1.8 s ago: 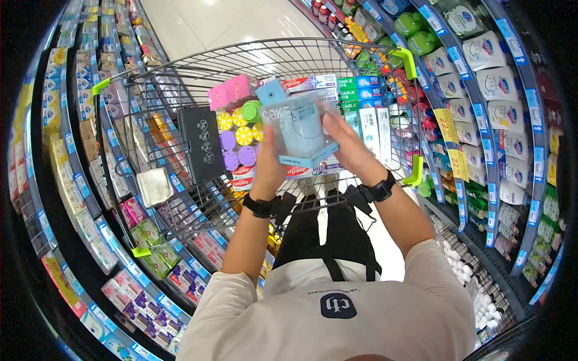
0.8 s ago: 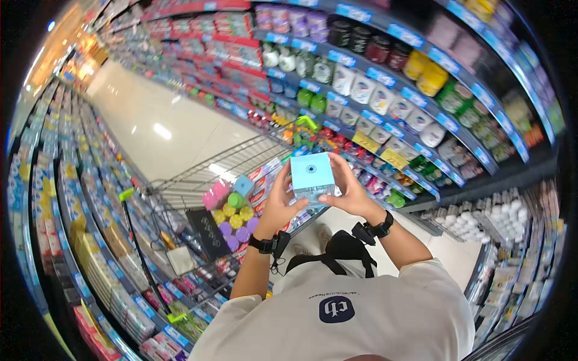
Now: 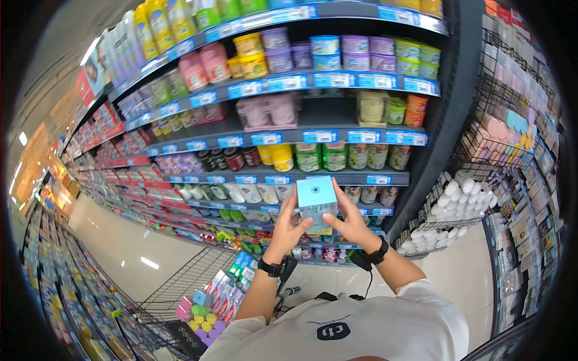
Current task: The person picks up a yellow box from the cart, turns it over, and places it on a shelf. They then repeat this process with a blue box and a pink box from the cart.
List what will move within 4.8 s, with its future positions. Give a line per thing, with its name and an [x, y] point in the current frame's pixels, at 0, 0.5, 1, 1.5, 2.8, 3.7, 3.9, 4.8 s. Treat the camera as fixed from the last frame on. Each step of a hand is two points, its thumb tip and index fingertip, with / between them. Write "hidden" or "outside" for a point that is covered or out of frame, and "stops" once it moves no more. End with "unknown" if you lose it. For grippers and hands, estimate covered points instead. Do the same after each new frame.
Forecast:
blue-topped clear air freshener box: [317, 200] [338, 114] [335, 101] [337, 102] [322, 118] hidden hidden hidden
left hand: [313, 220]/[296, 188] [331, 128]/[316, 107] [329, 105]/[317, 88] [330, 109]/[321, 96] [208, 338]/[205, 336] [193, 305]/[184, 302] [200, 303]/[187, 297] [203, 302]/[190, 292]
right hand: [324, 216]/[332, 180] [342, 129]/[353, 102] [341, 106]/[352, 89] [353, 125]/[348, 110] [239, 278]/[235, 278] [203, 291]/[200, 286] [205, 291]/[201, 283] [207, 297]/[198, 285]

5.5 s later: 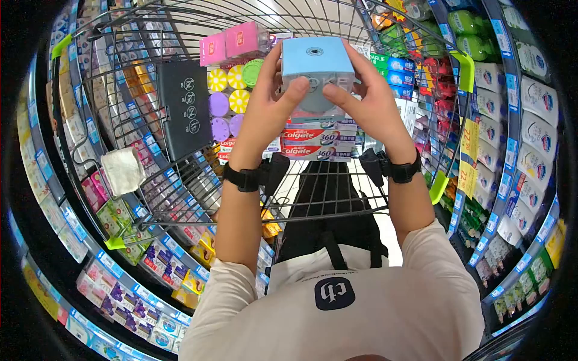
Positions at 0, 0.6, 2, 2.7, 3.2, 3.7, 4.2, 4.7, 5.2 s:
blue-topped clear air freshener box: [316, 75] [315, 85] [323, 63] [330, 64] [328, 64] [322, 53] [312, 54] [314, 55] [318, 54]
left hand: [312, 84]/[284, 45] [279, 64]/[296, 59] [304, 67]/[289, 35] [309, 72]/[291, 32] [306, 71]/[290, 32] [283, 59]/[277, 33] [303, 64]/[275, 32] [300, 65]/[273, 33] [276, 54]/[286, 39]
right hand: [321, 92]/[340, 42] [327, 74]/[334, 56] [359, 53]/[343, 40] [364, 62]/[358, 31] [367, 58]/[351, 32] [355, 72]/[337, 41] [362, 64]/[349, 31] [362, 61]/[348, 32] [331, 84]/[345, 33]

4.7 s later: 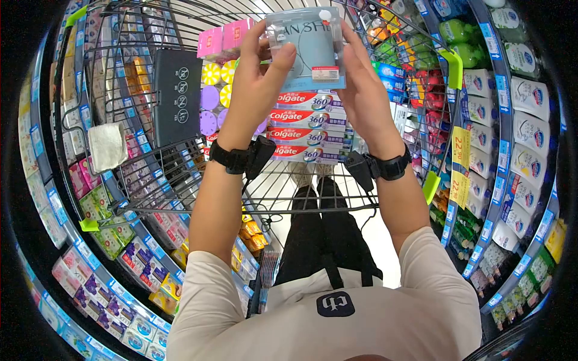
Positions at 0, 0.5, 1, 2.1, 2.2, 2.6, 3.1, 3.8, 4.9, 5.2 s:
blue-topped clear air freshener box: [305, 50] [310, 49] [302, 51] [338, 88] [347, 108] [384, 182] [426, 283] [533, 292] hidden hidden
left hand: [290, 49]/[268, 23] [268, 40]/[279, 30] [281, 39]/[285, 34] [344, 104]/[324, 50] [347, 124]/[330, 66] [346, 221]/[342, 133] outside/[464, 348] unknown
right hand: [349, 45]/[338, 25] [318, 65]/[334, 25] [324, 62]/[329, 27] [372, 125]/[392, 61] [429, 147]/[407, 83] [432, 282]/[432, 182] outside/[486, 299] unknown

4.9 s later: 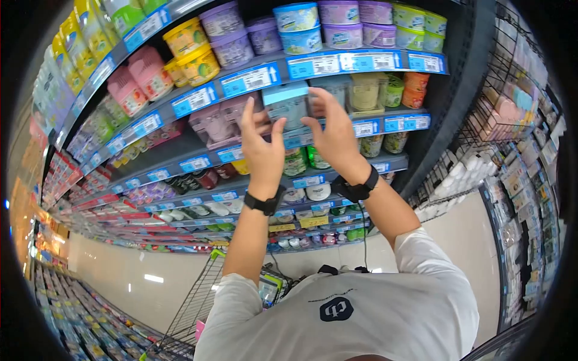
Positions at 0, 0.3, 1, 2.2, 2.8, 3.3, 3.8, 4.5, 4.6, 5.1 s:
wire shopping cart with green corners: [199, 316] [199, 316] [199, 316] [199, 316] [199, 316] [199, 316] outside [168, 349] [168, 347] [171, 337]
left hand: [280, 119]/[259, 99] [281, 116]/[268, 95] [278, 115]/[267, 96] [296, 134]/[286, 123] [251, 229]/[248, 224] [242, 332]/[241, 330] outside outside outside outside
right hand: [308, 117]/[313, 83] [308, 115]/[303, 88] [307, 115]/[304, 93] [308, 134]/[310, 111] [318, 207]/[313, 206] [283, 267]/[280, 267] [264, 297]/[264, 296] [258, 295]/[259, 293] [256, 294]/[258, 292] [247, 294]/[249, 292]

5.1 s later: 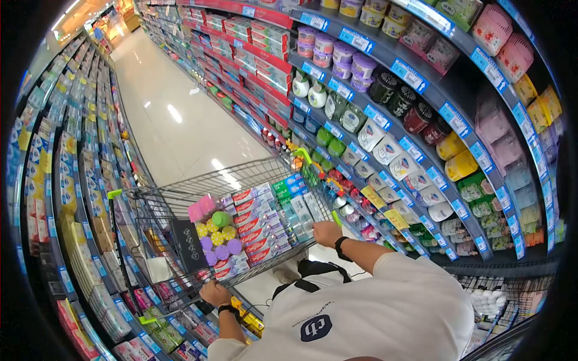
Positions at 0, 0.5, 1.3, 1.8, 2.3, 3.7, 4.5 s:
pink-topped clear air freshener box: [207, 205] [207, 205] [207, 205] [207, 205] [207, 205] [207, 205] [183, 187]
wire shopping cart with green corners: [228, 233] [228, 225] [192, 216] [182, 214] [185, 210] [197, 208] [197, 208]
left hand: [216, 283]/[217, 283] [209, 278]/[210, 279] [196, 259]/[197, 258] [192, 252]/[193, 252] [193, 246]/[192, 247] [185, 223]/[187, 223] [176, 192]/[163, 179]
right hand: [315, 230]/[316, 229] [307, 224]/[309, 224] [279, 190]/[280, 191] [273, 182]/[273, 184] [269, 174]/[268, 175] [266, 162]/[265, 160] [182, 168]/[183, 169]

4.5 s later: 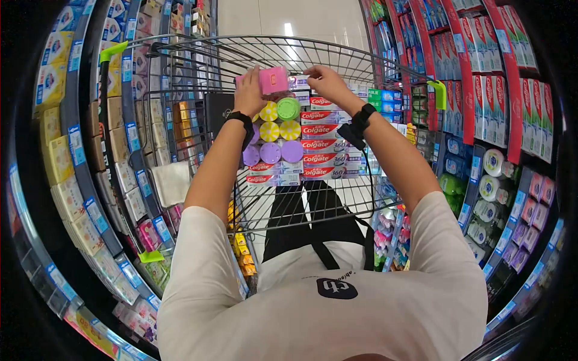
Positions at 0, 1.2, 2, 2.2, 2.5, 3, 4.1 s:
pink-topped clear air freshener box: [274, 81] [300, 91] [318, 110] [316, 108] [312, 103] [321, 96] [314, 117]
left hand: [266, 96]/[256, 64] [287, 100]/[267, 59] [313, 132]/[306, 107] [310, 130]/[306, 105] [314, 125]/[309, 107] [325, 139]/[313, 98] [316, 131]/[307, 101]
right hand: [309, 82]/[306, 77] [295, 102]/[303, 55] [354, 132]/[342, 110] [359, 132]/[347, 108] [362, 126]/[347, 107] [362, 116]/[344, 112] [345, 123]/[338, 105]

